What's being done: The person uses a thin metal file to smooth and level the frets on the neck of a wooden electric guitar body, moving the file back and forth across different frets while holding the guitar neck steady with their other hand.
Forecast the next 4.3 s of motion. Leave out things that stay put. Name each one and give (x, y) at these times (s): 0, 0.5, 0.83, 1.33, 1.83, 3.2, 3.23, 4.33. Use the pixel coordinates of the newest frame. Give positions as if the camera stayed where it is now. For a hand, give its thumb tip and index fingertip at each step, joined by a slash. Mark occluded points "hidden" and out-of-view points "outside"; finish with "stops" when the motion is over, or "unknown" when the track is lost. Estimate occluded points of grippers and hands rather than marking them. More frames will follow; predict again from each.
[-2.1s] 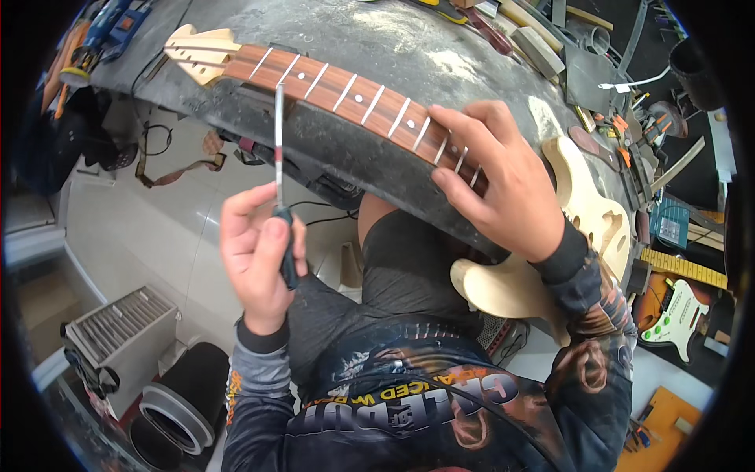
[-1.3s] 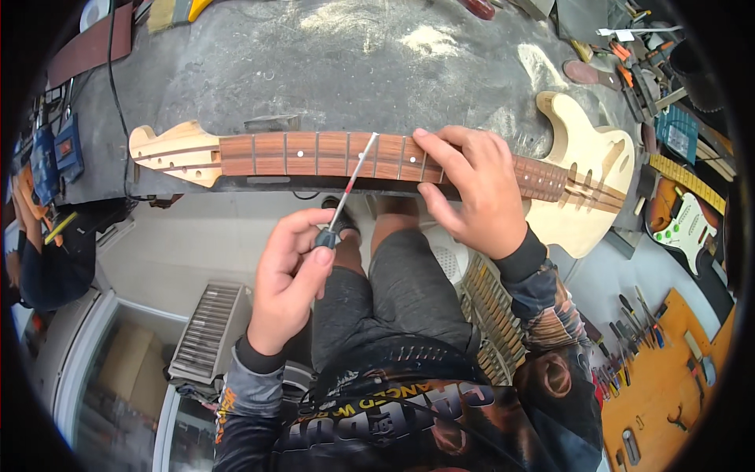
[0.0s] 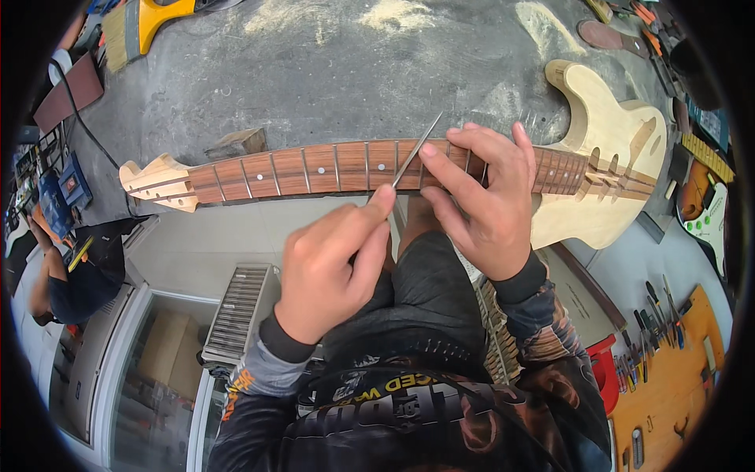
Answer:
thin metal file with dark handle: (399, 177) (388, 198) (399, 175) (407, 167) (394, 192) (490, 203) (484, 197) (470, 199)
left hand: (376, 224)/(382, 188) (358, 249)/(370, 220) (372, 229)/(380, 195) (377, 218)/(386, 182) (368, 243)/(374, 210) (417, 219)/(424, 196) (398, 194)/(407, 171) (374, 105)/(394, 85)

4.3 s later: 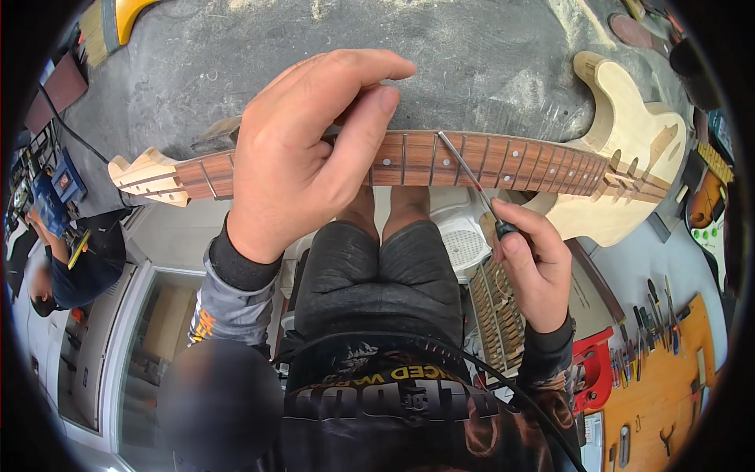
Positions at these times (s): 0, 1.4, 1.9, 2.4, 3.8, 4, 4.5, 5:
thin metal file with dark handle: (481, 192) (458, 160) (468, 189) (470, 196) (482, 195) (485, 193) (458, 160) (470, 176)
left hand: (378, 91)/(402, 68) (379, 83)/(393, 51) unknown
right hand: (495, 244)/(495, 201) (485, 220)/(471, 171) (478, 249)/(480, 197) (473, 259)/(478, 207) (493, 245)/(491, 204) (506, 240)/(499, 206) (491, 219)/(480, 183) (492, 228)/(486, 191)

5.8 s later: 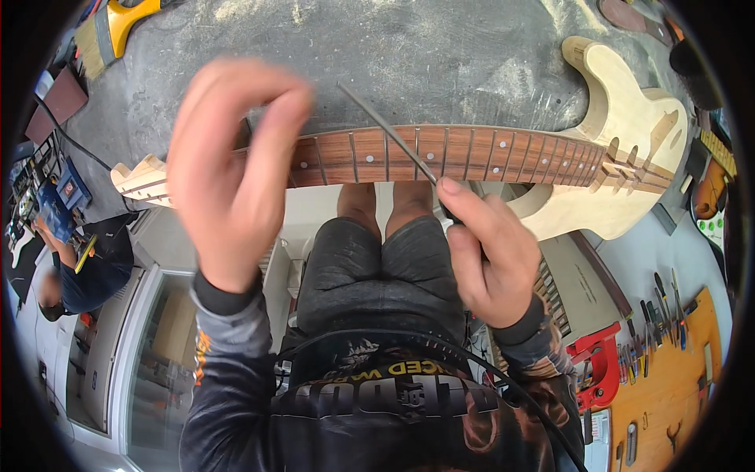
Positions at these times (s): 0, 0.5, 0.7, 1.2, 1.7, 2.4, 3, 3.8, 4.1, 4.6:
thin metal file with dark handle: (422, 166) (352, 197) (374, 188) (396, 165) (380, 189) (392, 171) (405, 195) (404, 186) (401, 191) (401, 195)
left hand: (296, 96)/(291, 96) (347, 232)/(360, 213) (353, 230)/(367, 217) (366, 210)/(377, 185) (355, 238)/(359, 208) (360, 226)/(374, 193) (394, 252)/(388, 208) (387, 239)/(384, 198) (377, 237)/(376, 201) (373, 245)/(377, 212)
right hand: (447, 227)/(434, 182) (457, 201)/(446, 169) (440, 108)/(438, 92) (453, 90)/(459, 93) (431, 113)/(439, 111) (454, 102)/(459, 100) (460, 110)/(453, 107) (465, 101)/(464, 102) (457, 112)/(458, 111) (459, 115)/(460, 115)

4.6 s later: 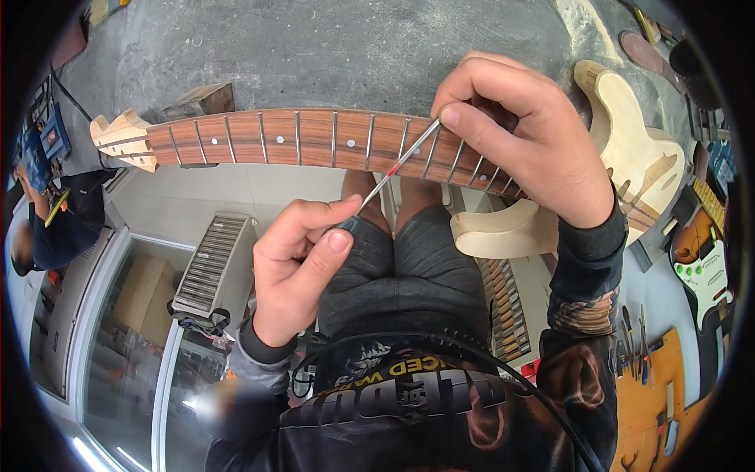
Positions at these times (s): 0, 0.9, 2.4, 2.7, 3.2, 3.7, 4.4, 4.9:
thin metal file with dark handle: (379, 188) (409, 161) (402, 167) (382, 188) (392, 181) (407, 171) (400, 159) (485, 181)
left hand: (342, 236)/(351, 202) (370, 206)/(384, 166) (364, 218)/(377, 188) (354, 246)/(354, 211) (372, 230)/(373, 196) (364, 222)/(385, 192) (362, 229)/(376, 173) (441, 108)/(463, 62)
right hand: (455, 114)/(457, 114) (496, 95)/(493, 96) (482, 97)/(473, 97) (460, 107)/(457, 104) (479, 101)/(473, 98) (484, 102)/(479, 96) (555, 93)/(537, 63) (494, 249)/(511, 239)

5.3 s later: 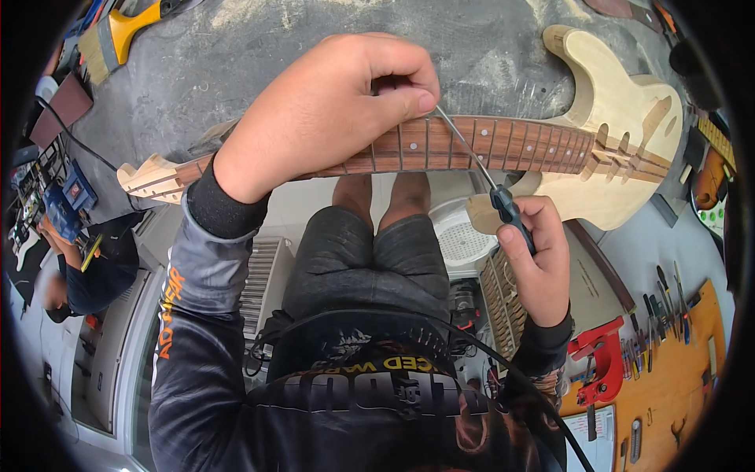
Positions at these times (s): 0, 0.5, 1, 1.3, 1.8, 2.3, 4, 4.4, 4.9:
thin metal file with dark handle: (487, 177) (484, 184) (471, 165) (478, 176) (465, 157) (469, 159) (485, 179) (489, 169) (485, 184)
left hand: (425, 99)/(418, 96) (431, 104)/(421, 110) (395, 86)/(381, 92) (414, 102)/(397, 105) (381, 87)/(368, 89) (392, 85)/(383, 84) (414, 100)/(403, 97) (408, 88)/(403, 84) (422, 105)/(407, 103)
right hand: (500, 224)/(507, 214) (502, 239)/(509, 222) (491, 211)/(499, 187) (503, 224)/(503, 202) (491, 200)/(498, 173) (494, 203)/(501, 175) (504, 220)/(510, 194) (502, 213)/(514, 182) (495, 230)/(512, 207)

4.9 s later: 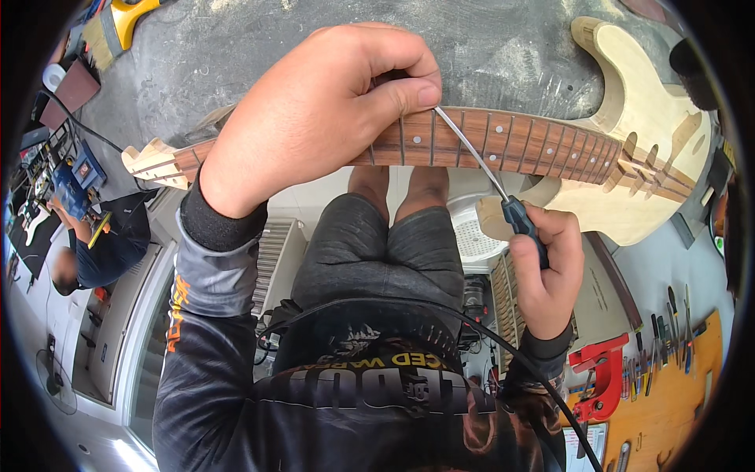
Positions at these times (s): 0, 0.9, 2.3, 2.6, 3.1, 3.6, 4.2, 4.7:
thin metal file with dark handle: (498, 186) (492, 178) (474, 164) (526, 187) (519, 182) (518, 185) (515, 182) (508, 175)
left hand: (430, 93)/(415, 91) (421, 85)/(407, 77) (396, 67)/(381, 66) (472, 92)/(461, 87) (462, 91)/(442, 84) (459, 88)/(443, 82) (455, 86)/(438, 79) (454, 82)/(435, 74)
right hand: (505, 236)/(526, 213) (511, 226)/(522, 204) (492, 215)/(510, 189) (538, 224)/(537, 212) (537, 221)/(539, 207) (534, 230)/(538, 212) (527, 227)/(535, 208) (521, 222)/(533, 201)

